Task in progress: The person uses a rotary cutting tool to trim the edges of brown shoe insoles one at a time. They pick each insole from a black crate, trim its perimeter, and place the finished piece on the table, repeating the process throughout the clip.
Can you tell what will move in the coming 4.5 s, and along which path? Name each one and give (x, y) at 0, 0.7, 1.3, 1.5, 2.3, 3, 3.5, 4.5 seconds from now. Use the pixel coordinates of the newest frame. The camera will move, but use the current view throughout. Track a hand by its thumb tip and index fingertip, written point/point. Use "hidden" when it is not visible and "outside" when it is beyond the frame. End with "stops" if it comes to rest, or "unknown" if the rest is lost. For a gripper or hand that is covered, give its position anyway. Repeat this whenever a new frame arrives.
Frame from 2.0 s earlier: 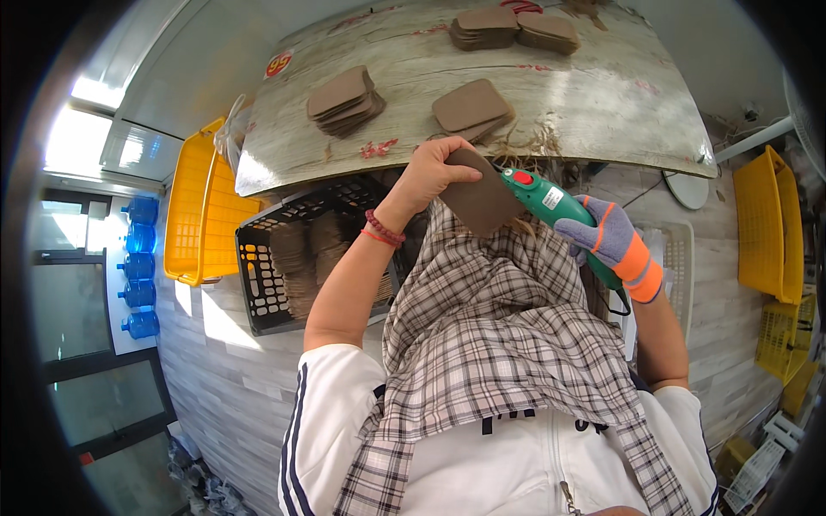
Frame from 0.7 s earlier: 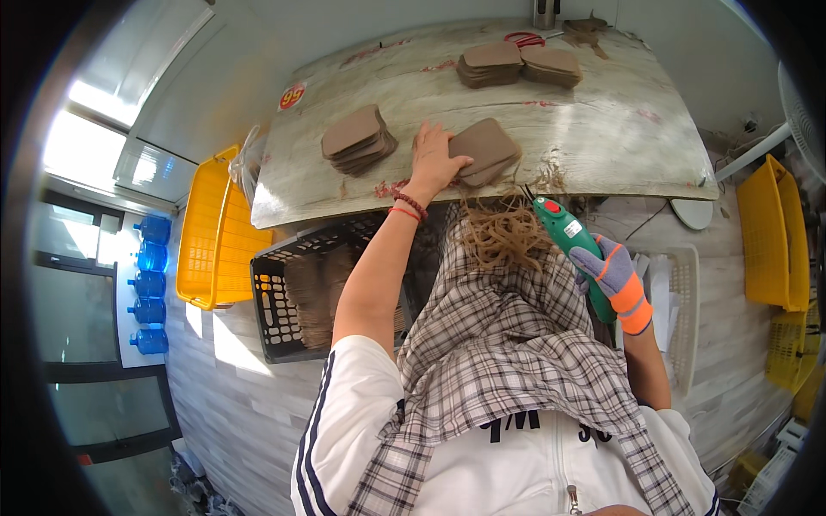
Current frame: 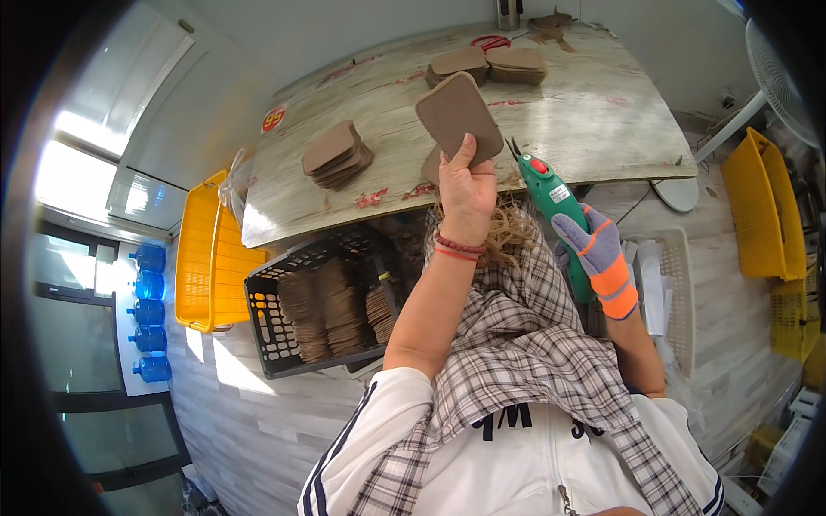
green electric cutter: (556, 201) (574, 181) (575, 218) (569, 213) (543, 232) (505, 222) (543, 225) (555, 203)
brown insole piece: (458, 119) (504, 151) (488, 185) (497, 201) (455, 215) (447, 237) (322, 145) (326, 145)
brown insole piece: hidden (449, 157) (449, 157) (449, 157) (449, 157) (449, 157) (449, 157) (458, 120)
left hand: (467, 136)/(455, 122) (512, 170)/(500, 151) (477, 200)/(481, 175) (481, 212)/(487, 188) (447, 195)/(448, 184) (437, 205)/(441, 188) (387, 150)/(363, 130) (464, 139)/(457, 126)
right hand: (556, 218)/(559, 215) (573, 198)/(575, 200) (576, 239)/(580, 230) (569, 233)/(572, 226) (547, 247)/(552, 245) (511, 238)/(516, 232) (545, 238)/(549, 234) (555, 220)/(559, 217)

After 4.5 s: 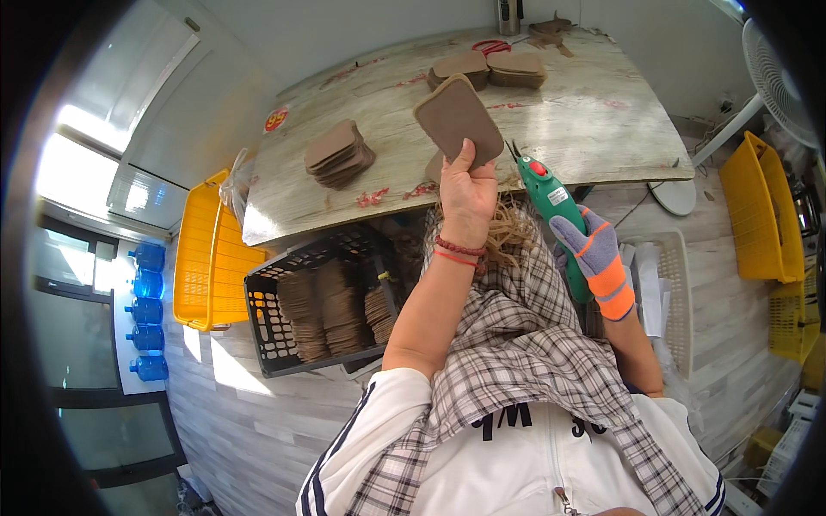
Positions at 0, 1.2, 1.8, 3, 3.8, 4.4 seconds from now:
green electric cutter: (554, 203) (575, 215) (551, 219) (507, 227) (547, 225) (552, 214)
brown insole piece: (458, 121) (482, 177) (471, 212) (462, 244) (328, 143) (328, 143)
brown insole piece: hidden (449, 158) (449, 158) (449, 158) (449, 158) (445, 130)
left hand: (465, 140)/(457, 127) (468, 192)/(470, 171) (457, 213)/(458, 196) (459, 218)/(464, 208) (450, 173)/(425, 156) (448, 148)/(440, 135)
right hand: (553, 219)/(558, 217) (577, 234)/(579, 225) (554, 238)/(557, 233) (512, 241)/(514, 234) (550, 240)/(553, 237) (553, 230)/(557, 227)

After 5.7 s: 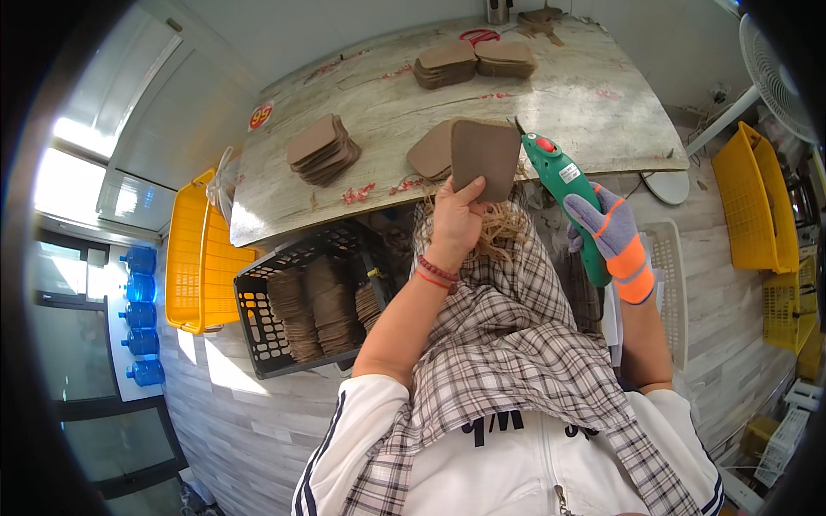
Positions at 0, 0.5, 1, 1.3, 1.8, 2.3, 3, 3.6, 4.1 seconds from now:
green electric cutter: (567, 181) (555, 210) (544, 214) (534, 223) (513, 224) (505, 214) (544, 221) (545, 200) (556, 185)
brown insole piece: (485, 159) (471, 187) (451, 202) (437, 203) (450, 229) (350, 172) (307, 139) stops
brown insole piece: (431, 150) (431, 150) (431, 150) (431, 150) (431, 150) (431, 150) (443, 143) (446, 118) (489, 136)
left hand: (480, 180)/(478, 164) (457, 199)/(458, 174) (436, 204)/(439, 186) (422, 187)/(422, 180) (446, 211)/(447, 201) (332, 161)/(330, 149) (433, 156)/(414, 143) (442, 136)/(438, 126) (490, 155)/(477, 138)
right hand: (566, 200)/(568, 198) (557, 231)/(561, 223) (547, 232)/(553, 232) (538, 241)/(543, 238) (517, 240)/(522, 235) (509, 233)/(513, 222) (547, 234)/(551, 229) (545, 214)/(548, 215) (554, 201)/(557, 201)

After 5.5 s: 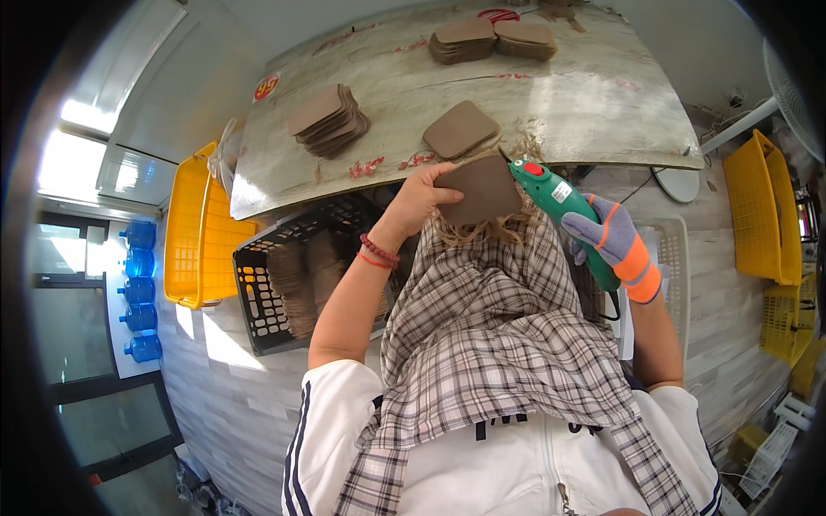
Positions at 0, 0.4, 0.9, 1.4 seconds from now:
green electric cutter: (559, 200) (548, 210) (535, 212) (539, 197)
brown insole piece: (479, 190) (448, 183) (464, 210) (380, 144)
left hand: (460, 194)/(468, 171) (432, 166)/(432, 157) (462, 189)/(468, 180) (366, 128)/(370, 117)
right hand: (563, 220)/(564, 215) (555, 228)/(556, 225) (540, 231)/(542, 224) (543, 212)/(546, 209)

